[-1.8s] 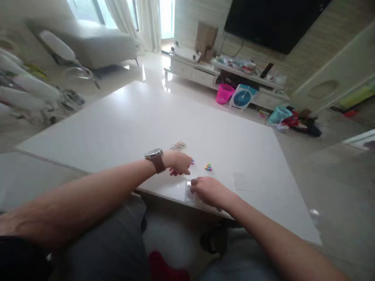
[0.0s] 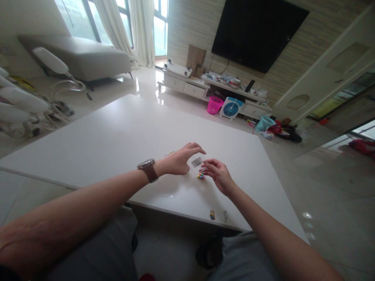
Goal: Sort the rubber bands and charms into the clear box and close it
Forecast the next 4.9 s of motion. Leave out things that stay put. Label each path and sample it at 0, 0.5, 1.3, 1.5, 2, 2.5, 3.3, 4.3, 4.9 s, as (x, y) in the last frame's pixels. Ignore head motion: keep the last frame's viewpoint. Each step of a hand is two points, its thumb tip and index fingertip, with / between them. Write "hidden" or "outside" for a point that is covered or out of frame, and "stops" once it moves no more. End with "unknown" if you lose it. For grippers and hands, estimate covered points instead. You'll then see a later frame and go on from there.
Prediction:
clear plastic compartment box: (197, 164) (203, 154) (206, 165) (204, 163) (201, 180) (193, 192) (191, 194) (192, 196) (194, 195)
left hand: (188, 167)/(208, 156) (195, 149)/(197, 148) (202, 158)/(206, 160) (202, 159)/(206, 160) (184, 142)/(186, 140) (172, 161)/(178, 153) (174, 155)/(172, 155) (175, 152)/(171, 154) (172, 157)/(168, 154)
right hand: (205, 164)/(205, 163) (210, 161)/(211, 161) (208, 166)/(209, 164) (209, 166)/(211, 163) (205, 181)/(205, 184) (198, 191)/(197, 192) (197, 191)/(194, 192) (195, 187)/(195, 189) (201, 179)/(202, 182)

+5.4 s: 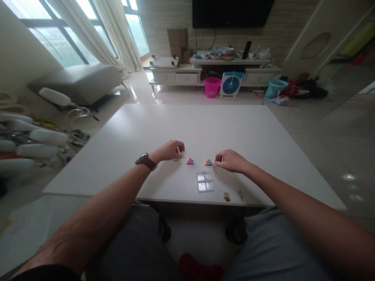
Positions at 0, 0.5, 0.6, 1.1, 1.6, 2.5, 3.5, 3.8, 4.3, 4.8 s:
left hand: (181, 157)/(183, 153) (188, 166)/(196, 160) (189, 165)/(194, 162) (190, 164)/(192, 163) (188, 161)/(190, 160) (187, 163)/(190, 162) (188, 166)/(189, 165) (192, 163)/(191, 162) stops
right hand: (216, 163)/(216, 164) (211, 164)/(212, 163) (212, 164)/(212, 164) (212, 165)/(213, 165) (212, 166)/(213, 167) (212, 167)/(213, 168) (212, 168)/(212, 169) (211, 167)/(211, 169) (212, 169)/(211, 170) (212, 170)/(211, 171)

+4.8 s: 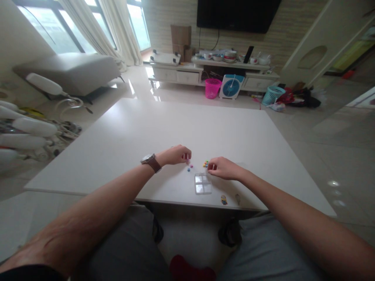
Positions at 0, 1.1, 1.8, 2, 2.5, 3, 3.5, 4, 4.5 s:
small pink charm: hidden hidden hidden hidden hidden (193, 168) (200, 163) (206, 176) (207, 185)
left hand: (189, 161)/(189, 161) (189, 164)/(189, 161) (189, 166)/(189, 167) (186, 164)/(188, 166) (188, 172)/(192, 168) (192, 168)/(191, 167) (202, 167)/(201, 166) (198, 170)/(198, 166) (196, 170)/(197, 167)
right hand: (210, 171)/(209, 172) (209, 170)/(210, 172) (209, 171)/(208, 173) (209, 172)/(209, 173) (210, 171)/(209, 173) (208, 169)/(207, 170) (201, 166)/(201, 167) (208, 177)/(209, 180) (209, 188)/(208, 189)

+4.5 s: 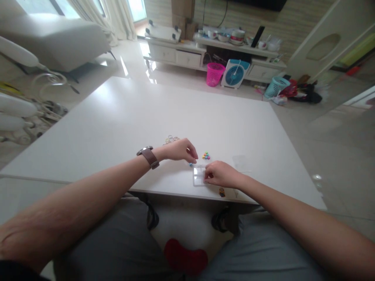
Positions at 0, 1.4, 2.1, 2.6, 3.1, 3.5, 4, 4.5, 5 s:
small coral red charm: hidden (205, 164) (205, 161) (204, 161) (202, 170) (204, 171) (207, 177) (208, 181) (207, 181)
left hand: (195, 163)/(196, 160) (204, 168)/(204, 162) (203, 165)/(204, 159) (203, 164)/(205, 161) (202, 169)/(204, 165) (204, 170)/(203, 166) (193, 172)/(195, 171) stops
right hand: (207, 181)/(206, 182) (205, 166)/(205, 166) (205, 164)/(205, 164) (206, 164)/(204, 164) (204, 172)/(202, 175) (205, 173)/(206, 176) (209, 179)/(210, 181) (210, 182)/(208, 183) (211, 182)/(207, 184)

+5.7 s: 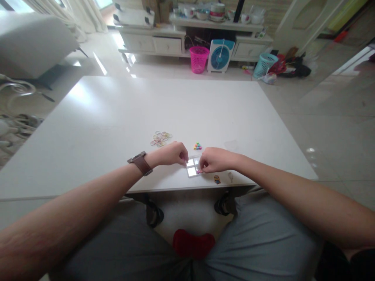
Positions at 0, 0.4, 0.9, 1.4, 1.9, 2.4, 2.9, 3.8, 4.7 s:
small magenta charm: hidden (187, 162) (187, 158) (191, 156) (197, 164) (199, 167) stops
small blue charm: (182, 158) (182, 158) (182, 158) (182, 158) (182, 158) (182, 158) (182, 158) (182, 159) (192, 149)
small purple charm: hidden hidden hidden hidden hidden hidden (184, 154) (184, 156) (191, 148)
left hand: (186, 164)/(187, 163) (187, 163)/(187, 163) (187, 162)/(193, 152) (194, 159)/(199, 145) (190, 160)/(194, 153) (187, 157)/(191, 153) (181, 150)/(183, 149) (182, 160)/(183, 158) (193, 148)/(193, 151)
right hand: (203, 171)/(202, 172) (199, 173)/(203, 172) (201, 157)/(197, 158) (194, 157)/(193, 160) (200, 165)/(199, 166) (200, 168)/(202, 168) (203, 161)/(202, 164) (203, 160)/(201, 162) (194, 148)/(193, 150)

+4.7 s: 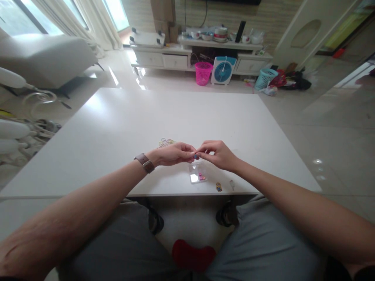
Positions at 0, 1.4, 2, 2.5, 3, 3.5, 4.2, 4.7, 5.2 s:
small blue charm: (196, 156) (197, 154) (203, 171) (203, 174) (204, 173) (203, 176) (203, 176) (203, 176) hidden
small purple charm: (194, 155) hidden hidden hidden hidden (194, 164) (196, 166) (200, 167) (202, 173)
left hand: (196, 156)/(196, 158) (199, 153)/(193, 160) (192, 164)/(190, 164) (188, 169)/(190, 167) (189, 168)/(190, 168) (194, 166)/(198, 159) (197, 169)/(199, 161) (195, 168)/(199, 160) (189, 162)/(194, 159)
right hand: (197, 155)/(196, 157) (199, 157)/(197, 157) (205, 174)/(206, 175) (202, 177)/(206, 176) (204, 177)/(205, 177) (202, 163)/(201, 163) (199, 167)/(198, 168) (203, 170)/(202, 171) (204, 173)/(204, 172)

